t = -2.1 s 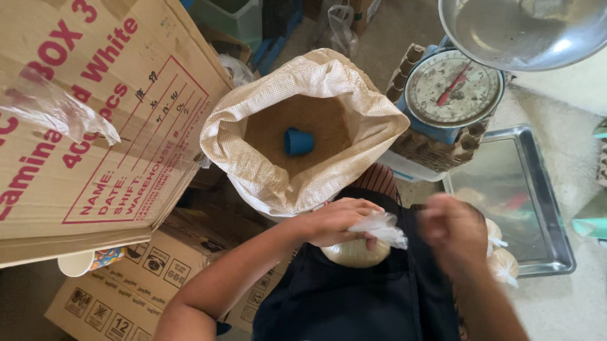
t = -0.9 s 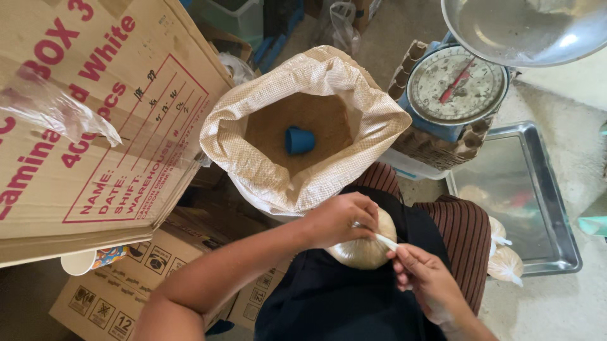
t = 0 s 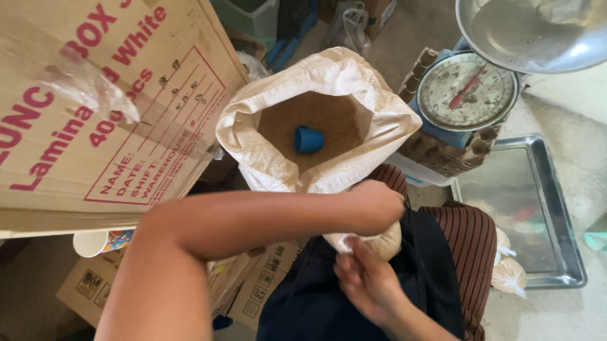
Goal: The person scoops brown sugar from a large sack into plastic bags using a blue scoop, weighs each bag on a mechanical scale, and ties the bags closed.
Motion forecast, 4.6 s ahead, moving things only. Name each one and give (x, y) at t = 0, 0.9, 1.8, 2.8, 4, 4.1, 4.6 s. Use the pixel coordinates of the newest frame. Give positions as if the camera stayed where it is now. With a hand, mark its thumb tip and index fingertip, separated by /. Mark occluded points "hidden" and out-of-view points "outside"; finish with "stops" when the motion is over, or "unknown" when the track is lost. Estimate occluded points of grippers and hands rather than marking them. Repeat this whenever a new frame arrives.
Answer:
knotted plastic bag of brown sugar: (375, 239) (358, 232) (372, 240) (371, 244) (374, 231) stops
left hand: (390, 221)/(390, 218) (400, 250)/(394, 232) (377, 236)/(382, 228) (375, 236)/(379, 230) (378, 228)/(377, 222) (378, 227)/(377, 222) (376, 235)/(375, 227)
right hand: (360, 241)/(347, 244) (384, 225)/(389, 211) (388, 233)/(403, 237) (390, 236)/(389, 227) (382, 233)/(387, 226) (382, 233)/(387, 225) (383, 233)/(388, 232)

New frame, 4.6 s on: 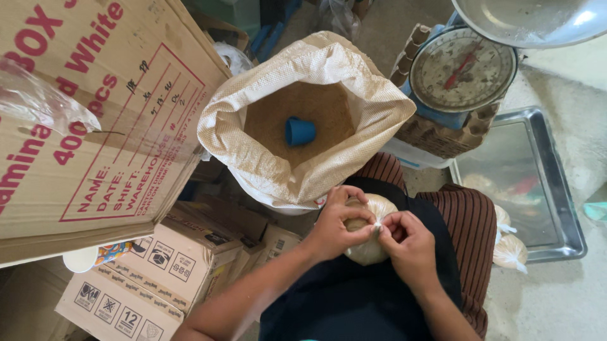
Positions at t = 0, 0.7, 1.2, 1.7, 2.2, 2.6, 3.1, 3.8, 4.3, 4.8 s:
knotted plastic bag of brown sugar: (371, 229) (369, 228) (371, 227) (373, 229) (375, 233) (380, 229) (462, 206) (501, 185) (472, 181) (487, 195)
left hand: (372, 232)/(371, 224) (370, 230)/(369, 223) (370, 232)/(367, 227) (374, 228)/(370, 220) (377, 236)/(379, 228) (380, 240)/(382, 231) (415, 214)/(421, 189) (380, 196)/(379, 167) (352, 196)/(349, 180) (382, 194)/(385, 166)
right hand: (380, 228)/(385, 227) (378, 231)/(381, 225) (376, 232)/(382, 227) (380, 233)/(383, 226) (391, 232)/(390, 225) (396, 229)/(397, 230) (490, 219)/(489, 220) (510, 188)/(511, 189) (472, 190)/(474, 191) (456, 255)/(474, 231)

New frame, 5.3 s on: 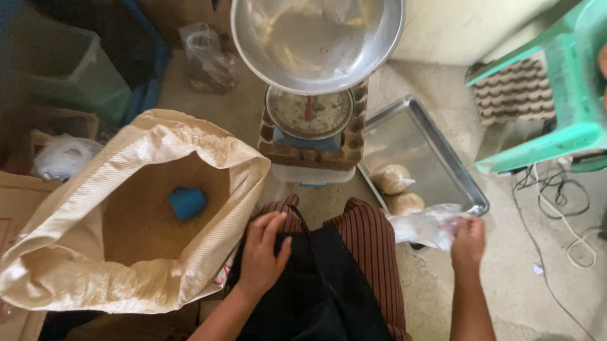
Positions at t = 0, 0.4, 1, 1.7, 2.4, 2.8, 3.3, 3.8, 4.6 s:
open clear plastic bag: (427, 227) (463, 245) (428, 213) (314, 231) (285, 258) (68, 282) (64, 279) (80, 270) (66, 280)
blue plastic scoop: (188, 203) (188, 203) (188, 203) (188, 203) (188, 203) (188, 197) (229, 209) (214, 170) (201, 241)
left hand: (289, 239)/(281, 214) (370, 256)/(387, 229) (340, 233)/(354, 215) (319, 249)/(311, 235) (240, 266)/(257, 275) outside/(22, 301) outside/(2, 307) (7, 320)/(25, 300) outside
right hand: (459, 218)/(457, 217) (518, 214)/(494, 205) (479, 189)/(461, 181) (337, 253)/(364, 223) (322, 251)/(314, 223) (202, 194)/(199, 191) (204, 201)/(202, 189) (199, 148)/(212, 151) (188, 241)/(201, 239)

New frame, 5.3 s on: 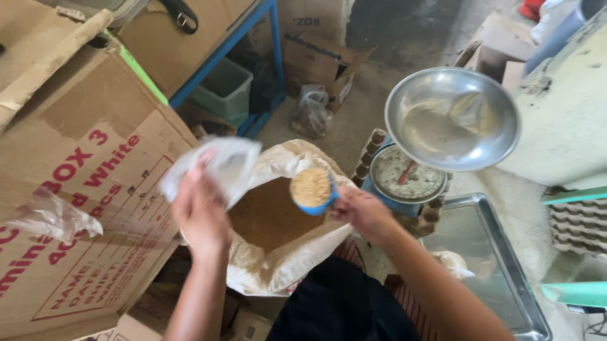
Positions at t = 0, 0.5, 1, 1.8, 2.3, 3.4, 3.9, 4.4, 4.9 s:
open clear plastic bag: (216, 170) (471, 113) (431, 149) (426, 122) (452, 116) (451, 121) (460, 137) (452, 140) hidden
blue plastic scoop: (314, 193) (536, 169) (472, 113) (465, 114) (460, 116) (489, 97) (506, 111) (320, 212) (259, 218)
left hand: (194, 170)/(206, 155) (436, 80)/(449, 83) (424, 108)/(418, 113) (420, 93)/(423, 97) (442, 83)/(448, 85) (440, 91)/(449, 91) (447, 111)/(438, 109) (366, 314)/(374, 308) (317, 309)/(325, 309)
right hand: (342, 191)/(342, 201) (595, 176)/(581, 197) (498, 119)/(485, 119) (443, 132)/(443, 129) (463, 132)/(469, 129) (466, 131)/(470, 129) (511, 117)/(519, 120) (336, 221)/(344, 221) (268, 218)/(270, 216)

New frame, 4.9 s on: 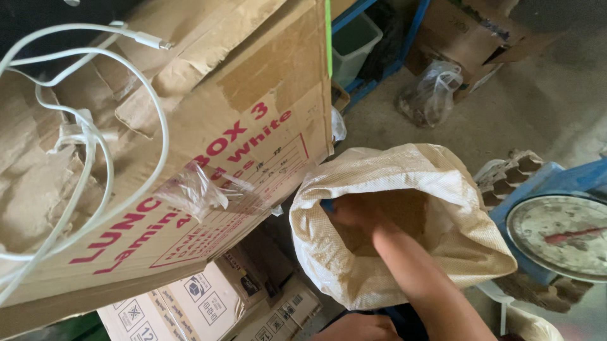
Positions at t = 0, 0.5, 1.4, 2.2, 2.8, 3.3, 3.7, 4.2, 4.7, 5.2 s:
blue plastic scoop: (328, 205) (353, 220) outside outside (494, 210) (352, 204) (361, 209) (378, 220) (439, 222) outside
left hand: (383, 337)/(389, 338) outside outside/(605, 135) outside outside outside outside outside (417, 264)/(441, 249) outside
right hand: (337, 207)/(339, 204) (379, 215)/(383, 222) outside outside (515, 247)/(514, 244) (352, 212)/(356, 212) (334, 236)/(345, 242) (403, 222)/(409, 234) (476, 231)/(484, 244) outside

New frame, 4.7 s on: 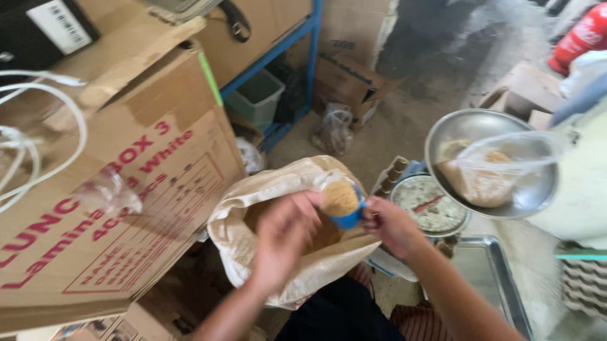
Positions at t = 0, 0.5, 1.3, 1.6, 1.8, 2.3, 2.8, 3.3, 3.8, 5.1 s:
open clear plastic bag: (493, 170) (473, 176) (474, 162) (473, 163) (478, 163) (496, 172) (496, 172) (496, 172) (496, 172) (488, 163)
blue plastic scoop: (343, 204) (534, 140) (523, 145) (534, 127) (537, 134) (333, 225) (293, 250) (301, 225) (406, 182) (543, 128)
left hand: (308, 219)/(320, 203) (476, 149)/(466, 123) (489, 111)/(495, 119) (489, 115)/(488, 121) (488, 119)/(482, 119) (316, 158)/(309, 133) (254, 199)/(247, 176) (260, 206)/(254, 181) (334, 143)/(331, 121) (496, 109)/(495, 112)
right hand: (369, 204)/(376, 213) (583, 141)/(585, 160) (510, 157)/(514, 157) (503, 161)/(512, 157) (512, 164)/(522, 162) (336, 248)/(337, 244) (279, 251)/(285, 254) (325, 221)/(329, 227) (443, 192)/(443, 204) (523, 154)/(523, 150)

